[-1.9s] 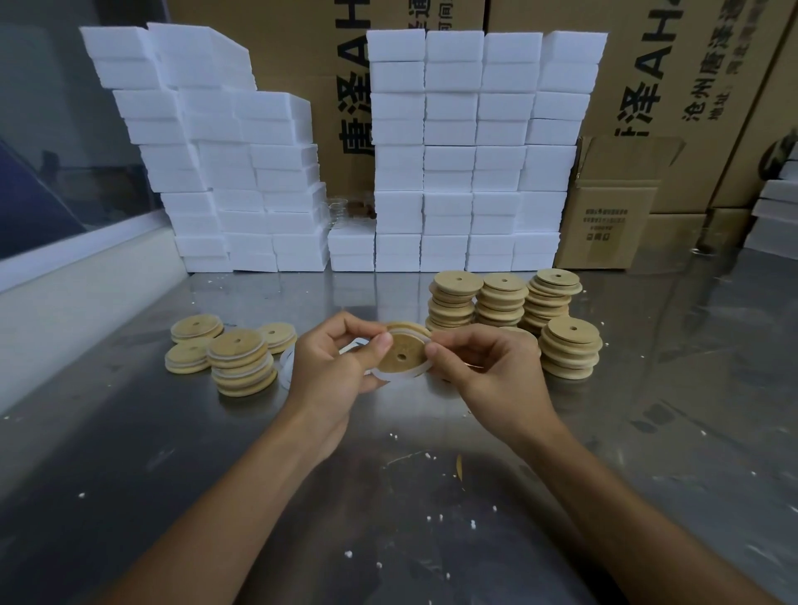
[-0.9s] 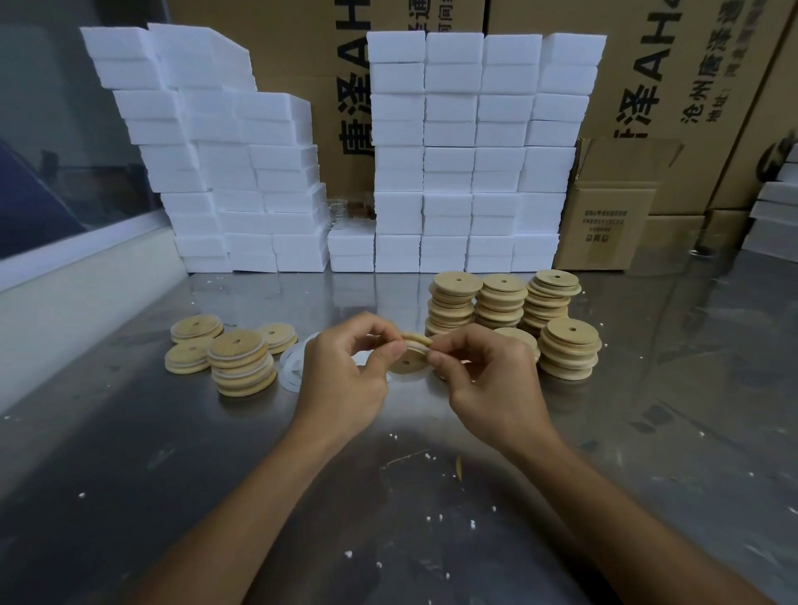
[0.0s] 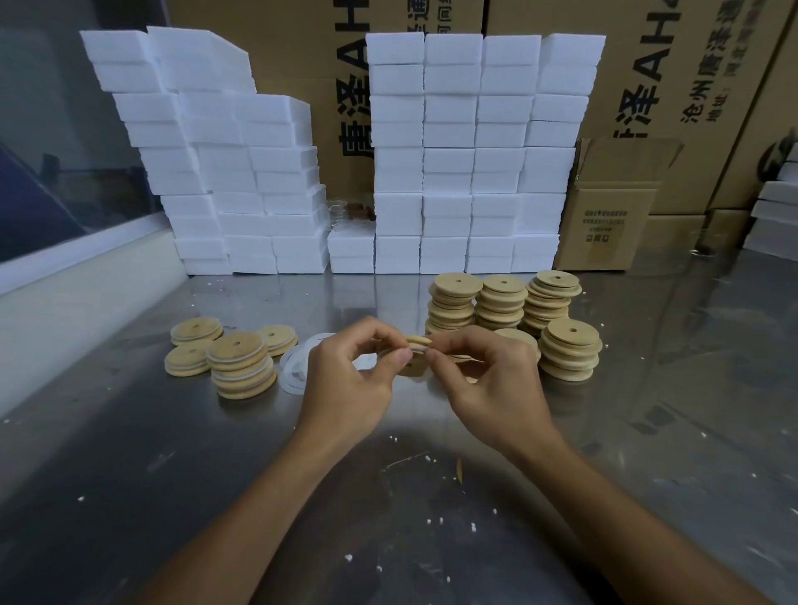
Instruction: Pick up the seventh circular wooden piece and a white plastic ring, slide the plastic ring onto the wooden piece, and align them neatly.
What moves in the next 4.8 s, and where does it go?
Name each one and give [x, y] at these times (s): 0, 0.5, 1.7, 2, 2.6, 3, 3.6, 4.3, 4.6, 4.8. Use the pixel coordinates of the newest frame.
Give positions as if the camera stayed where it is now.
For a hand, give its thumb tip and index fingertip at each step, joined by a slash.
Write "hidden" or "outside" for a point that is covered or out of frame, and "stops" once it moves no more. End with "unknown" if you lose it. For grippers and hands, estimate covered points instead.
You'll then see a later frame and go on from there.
round wooden lid: [413, 354] [412, 355] [412, 359] [415, 359] [407, 359] [410, 363] [416, 355] [414, 356] [415, 353] [378, 327]
white plastic ring: [413, 355] [412, 355] [412, 358] [415, 359] [407, 357] [410, 361] [416, 355] [414, 355] [415, 353] [377, 327]
left hand: [405, 350]/[408, 347] [395, 348]/[394, 345] [399, 347]/[398, 345] [405, 350]/[406, 350] [389, 342]/[390, 345] [397, 345]/[400, 349] [391, 343]/[393, 350] [384, 346]/[388, 350] [380, 349]/[386, 358] [342, 334]/[347, 343]
right hand: [430, 353]/[425, 349] [433, 347]/[433, 345] [431, 352]/[431, 353] [429, 352]/[430, 356] [430, 350]/[429, 355] [424, 351]/[427, 352] [430, 346]/[435, 340] [424, 351]/[433, 336] [431, 347]/[440, 344] [439, 342]/[442, 345]

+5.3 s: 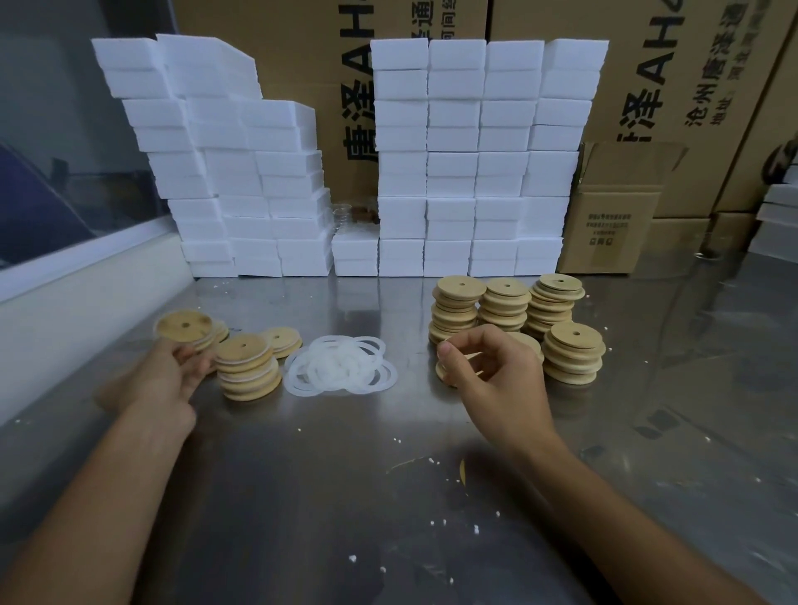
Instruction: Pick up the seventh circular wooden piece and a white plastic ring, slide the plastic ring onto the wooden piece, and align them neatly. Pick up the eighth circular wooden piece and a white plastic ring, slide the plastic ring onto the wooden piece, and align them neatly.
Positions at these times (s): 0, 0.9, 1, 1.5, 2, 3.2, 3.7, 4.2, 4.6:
round wooden lid: [186, 327] [202, 345] stops
round wooden lid: [526, 343] [526, 343] [526, 343] [512, 347] [467, 346] [419, 363] [418, 370] [418, 372] [417, 364]
white plastic ring: hidden hidden hidden [362, 374] [395, 367] [413, 370] [418, 363] [425, 368] [423, 360]
left hand: [179, 336]/[185, 339] [328, 340]/[332, 341] [371, 367]/[371, 362] [359, 369]/[360, 383] [368, 345]/[382, 344] [400, 367]/[398, 362] [407, 367]/[402, 358] [406, 364]/[407, 358] [401, 351]/[397, 355]
right hand: [444, 347]/[447, 352] [477, 354]/[485, 327] [478, 360]/[489, 323] [499, 368]/[495, 347] [477, 332]/[474, 308] [421, 366]/[418, 361] [431, 364]/[428, 364] [440, 353]/[436, 346] [438, 348]/[434, 339]

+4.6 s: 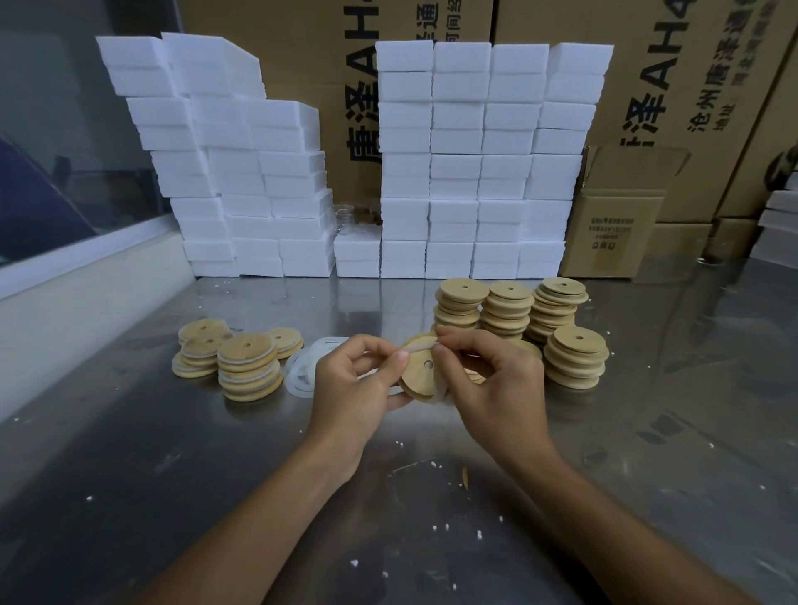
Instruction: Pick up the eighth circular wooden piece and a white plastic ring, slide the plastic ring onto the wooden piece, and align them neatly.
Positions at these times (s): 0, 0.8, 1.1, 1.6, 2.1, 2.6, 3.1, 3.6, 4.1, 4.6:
round wooden lid: [425, 368] [422, 379] [414, 379] [415, 378] [414, 378] [415, 364] [415, 366] [415, 357] [413, 367] [409, 363]
white plastic ring: [426, 363] [420, 377] [416, 378] [415, 378] [414, 383] [415, 369] [415, 370] [414, 361] [413, 371] [409, 366]
left hand: [404, 354]/[400, 358] [418, 370]/[422, 344] [409, 362]/[411, 345] [394, 355]/[398, 359] [398, 363]/[398, 365] [396, 355]/[390, 359] [400, 354]/[400, 355] [392, 349]/[391, 350] [400, 354]/[399, 357] [391, 346]/[391, 353]
right hand: [442, 351]/[438, 342] [439, 356]/[438, 357] [433, 361]/[435, 367] [430, 362]/[429, 364] [431, 366]/[429, 367] [438, 356]/[441, 360] [433, 362]/[435, 359] [437, 355]/[442, 357] [428, 366]/[430, 366] [429, 356]/[433, 359]

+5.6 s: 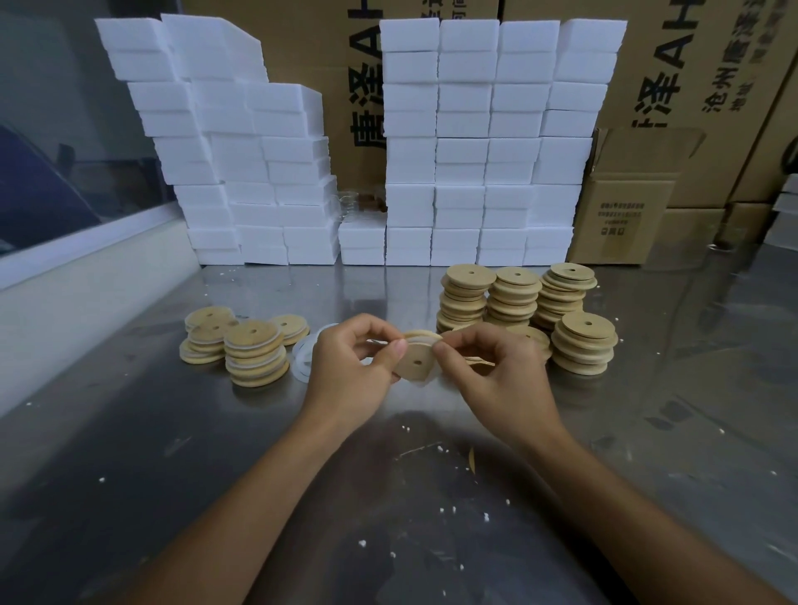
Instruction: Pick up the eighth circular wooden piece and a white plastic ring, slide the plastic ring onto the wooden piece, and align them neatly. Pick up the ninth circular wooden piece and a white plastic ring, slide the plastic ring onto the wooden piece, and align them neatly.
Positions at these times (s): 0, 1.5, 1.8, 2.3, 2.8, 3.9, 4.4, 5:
round wooden lid: [418, 357] [423, 357] [419, 350] [423, 357] [419, 358] [435, 353] [360, 295] [209, 315]
white plastic ring: [418, 359] [421, 357] [416, 351] [422, 358] [418, 357] [433, 354] [361, 298] [210, 318]
left hand: [398, 343]/[399, 344] [407, 341]/[406, 344] [397, 335]/[398, 340] [416, 343]/[421, 344] [408, 343]/[409, 344] [402, 345]/[402, 351] [329, 304]/[334, 313] [196, 325]/[201, 323]
right hand: [438, 344]/[437, 348] [446, 344]/[443, 349] [441, 343]/[439, 343] [438, 347]/[436, 347] [436, 348]/[434, 347] [452, 339]/[447, 336] [461, 331]/[457, 331] [461, 334]/[457, 335]

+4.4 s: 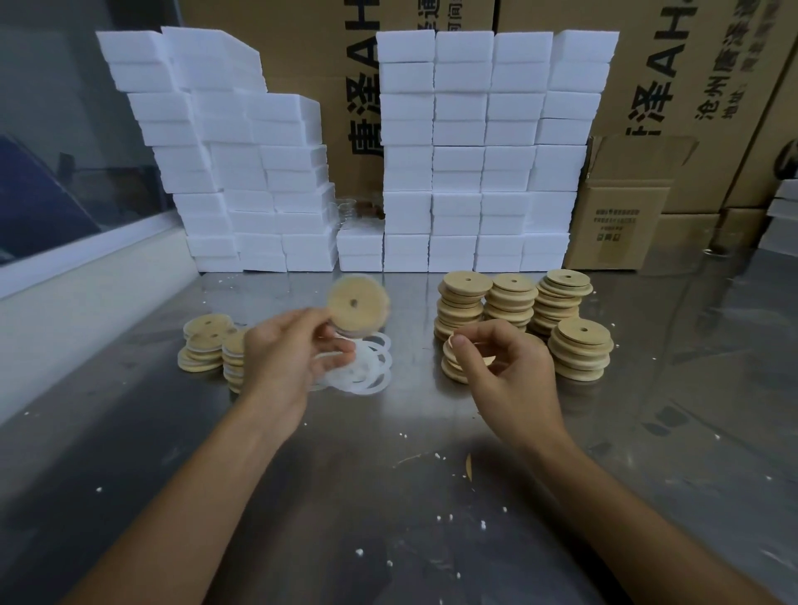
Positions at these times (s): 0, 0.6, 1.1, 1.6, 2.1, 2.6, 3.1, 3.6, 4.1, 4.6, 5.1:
round wooden lid: [357, 304] [208, 324] stops
white plastic ring: [358, 306] [208, 327] hidden hidden hidden hidden hidden hidden hidden hidden hidden
round wooden lid: [464, 347] [464, 347] [464, 347] [466, 344] [474, 356] [442, 357] [425, 373] [425, 375] [420, 375] stops
white plastic ring: hidden hidden hidden [360, 365] [386, 355] [422, 365] [432, 360] [424, 366] [419, 370] [417, 376] [416, 382]
left hand: [327, 312]/[331, 321] [195, 333]/[199, 331] [255, 310]/[262, 311] [374, 369]/[366, 380] [362, 334]/[364, 348] [395, 344]/[408, 359] [402, 350]/[412, 367] [407, 353]/[408, 351] [404, 352]/[403, 358] [396, 358]/[395, 366] [392, 365]/[390, 372]
right hand: [457, 338]/[453, 339] [458, 341]/[454, 342] [474, 348]/[475, 332] [453, 366]/[469, 335] [445, 370]/[469, 343] [440, 362]/[441, 364] [440, 351]/[432, 354] [437, 353]/[434, 344] [440, 353]/[438, 349] [440, 360]/[435, 361] [441, 364]/[439, 366]

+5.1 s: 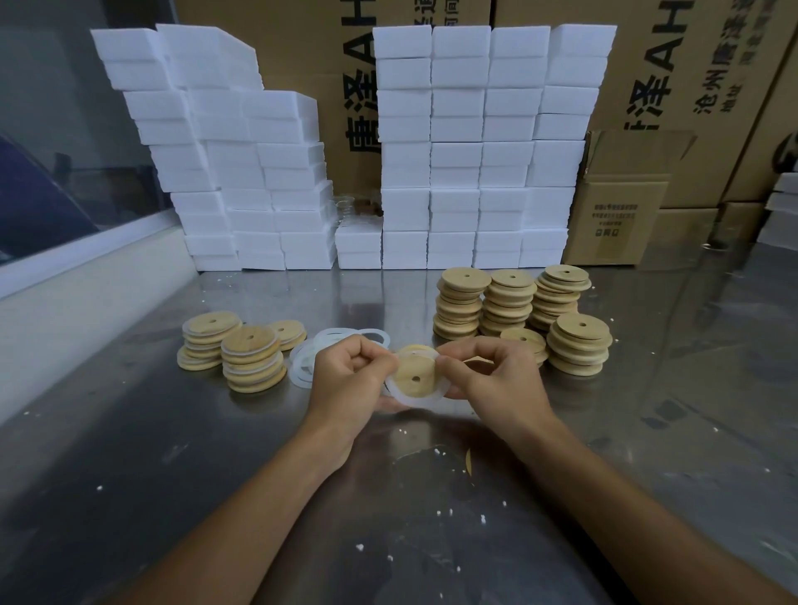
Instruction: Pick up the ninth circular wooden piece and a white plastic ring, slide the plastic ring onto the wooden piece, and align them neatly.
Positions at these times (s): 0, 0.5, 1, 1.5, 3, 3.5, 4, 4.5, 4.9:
round wooden lid: [416, 373] [417, 369] [417, 358] [416, 354] [420, 362] [413, 365] [417, 365] [409, 366] [410, 364]
white plastic ring: [415, 378] [416, 368] [416, 363] [415, 358] [420, 363] [413, 365] [417, 364] [409, 365] [411, 360]
left hand: [392, 362]/[390, 369] [389, 363]/[387, 369] [396, 351]/[394, 352] [393, 346]/[392, 349] [408, 349]/[411, 350] [399, 349]/[402, 349] [414, 344]/[408, 345] [403, 346]/[399, 343] [400, 344]/[394, 341]
right hand: [440, 360]/[438, 362] [439, 356]/[436, 354] [436, 348]/[437, 350] [441, 344]/[442, 346] [437, 354]/[436, 352] stops

